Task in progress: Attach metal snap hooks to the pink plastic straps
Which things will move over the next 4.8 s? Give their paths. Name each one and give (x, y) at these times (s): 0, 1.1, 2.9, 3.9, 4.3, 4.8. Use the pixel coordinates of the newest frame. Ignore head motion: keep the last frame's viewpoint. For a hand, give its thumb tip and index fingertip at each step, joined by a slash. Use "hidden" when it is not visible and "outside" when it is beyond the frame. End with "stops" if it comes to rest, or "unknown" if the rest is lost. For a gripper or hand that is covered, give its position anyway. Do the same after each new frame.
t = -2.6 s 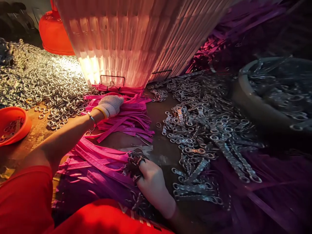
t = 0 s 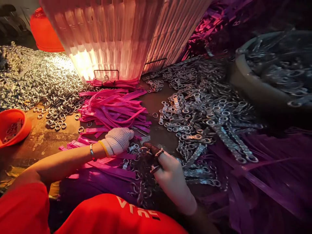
pink plastic strap: hidden hidden (110, 131) (104, 128) (97, 133) (94, 138)
metal snap hook: hidden hidden (166, 142) (111, 146) (107, 146) (112, 154)
left hand: (128, 140)/(129, 140) (119, 164)/(122, 167) (124, 156)/(125, 157) (99, 141)/(101, 144) (99, 139)/(103, 139) (94, 136)/(92, 149)
right hand: (152, 161)/(140, 148) (136, 161)/(129, 162) (172, 148)/(161, 140) (118, 148)/(116, 149) (111, 148)/(110, 152) (121, 164)/(107, 157)

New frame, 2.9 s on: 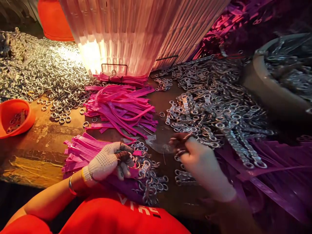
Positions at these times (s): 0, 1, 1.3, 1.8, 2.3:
pink plastic strap: (117, 127) (110, 124) (104, 128) (103, 134) (112, 148)
metal snap hook: (174, 142) (116, 142) (113, 142) (119, 150) (123, 152)
left hand: (131, 153)/(132, 154) (107, 136)/(108, 139) (106, 134)/(109, 135) (102, 131)/(100, 144) (123, 149)/(117, 159)
right hand: (179, 148)/(169, 140) (123, 145)/(121, 145) (117, 144)/(116, 149) (129, 161)/(114, 153) (135, 156)/(132, 159)

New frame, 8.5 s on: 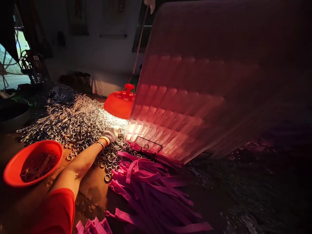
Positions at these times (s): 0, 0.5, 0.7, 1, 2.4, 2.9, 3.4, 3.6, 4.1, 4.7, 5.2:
pink plastic strap: hidden hidden hidden hidden hidden hidden hidden hidden (128, 225) (127, 216) outside
handful of metal rings: (117, 130) (113, 142) (110, 149) (109, 151) outside outside outside outside outside outside outside
metal snap hook: hidden hidden hidden outside outside outside outside outside (138, 218) outside outside

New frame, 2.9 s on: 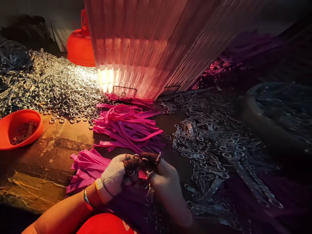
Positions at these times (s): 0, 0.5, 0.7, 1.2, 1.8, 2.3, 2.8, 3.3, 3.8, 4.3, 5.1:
pink plastic strap: hidden hidden hidden (104, 146) (100, 140) (106, 145) (124, 174) (130, 177) (130, 184) (108, 200) hidden
handful of metal rings: (129, 172) (132, 169) (116, 165) (87, 157) (89, 157) (97, 164) (115, 169) (121, 165) hidden hidden (130, 181)
metal snap hook: (138, 159) (140, 163) (135, 167) (111, 140) (106, 149) (122, 162) (129, 160) (130, 160) (129, 167) hidden hidden
left hand: (140, 158)/(139, 168) (141, 172)/(140, 174) (136, 170)/(134, 175) (94, 143)/(95, 143) (95, 141)/(99, 144) (109, 147)/(111, 150) (126, 154)/(122, 167) (133, 163)/(127, 173) (131, 170)/(127, 178) (111, 167)/(110, 169) (142, 167)/(143, 175)
right hand: (146, 166)/(141, 158) (151, 176)/(137, 159) (143, 175)/(139, 173) (112, 144)/(110, 146) (106, 151)/(103, 154) (129, 166)/(120, 161) (143, 168)/(135, 168) (144, 171)/(134, 164) (141, 175)/(139, 173) (160, 195)/(159, 192) (184, 139)/(182, 140)

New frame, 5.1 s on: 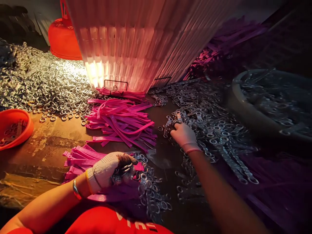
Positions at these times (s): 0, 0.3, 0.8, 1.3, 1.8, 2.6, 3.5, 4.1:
handful of metal rings: (122, 173) (123, 174) (119, 177) (115, 179) (115, 177) hidden (118, 178) hidden
metal snap hook: (171, 125) (165, 136) (128, 170) (130, 166) (128, 167) (134, 157) (131, 168) (147, 159)
right hand: (174, 129)/(172, 130) (169, 145)/(161, 136) (137, 177)/(127, 173) (136, 172)/(128, 157) (133, 173)/(127, 158) unknown

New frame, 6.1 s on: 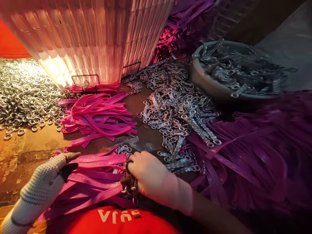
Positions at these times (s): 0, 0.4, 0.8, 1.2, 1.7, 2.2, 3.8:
handful of metal rings: hidden (96, 172) (97, 178) (102, 187) hidden hidden hidden
metal snap hook: hidden (156, 121) (146, 131) (118, 168) (128, 153) (130, 142) hidden
left hand: (77, 169)/(80, 160) (103, 152)/(112, 156) (105, 159)/(105, 168) (115, 170)/(112, 184) (122, 152)/(119, 160) (122, 141)/(124, 143) (83, 176)/(83, 168)
right hand: (134, 170)/(132, 168) (158, 126)/(156, 127) (150, 137)/(142, 132) (128, 170)/(124, 174) (133, 163)/(127, 163) (141, 160)/(130, 150) (133, 175)/(133, 176)

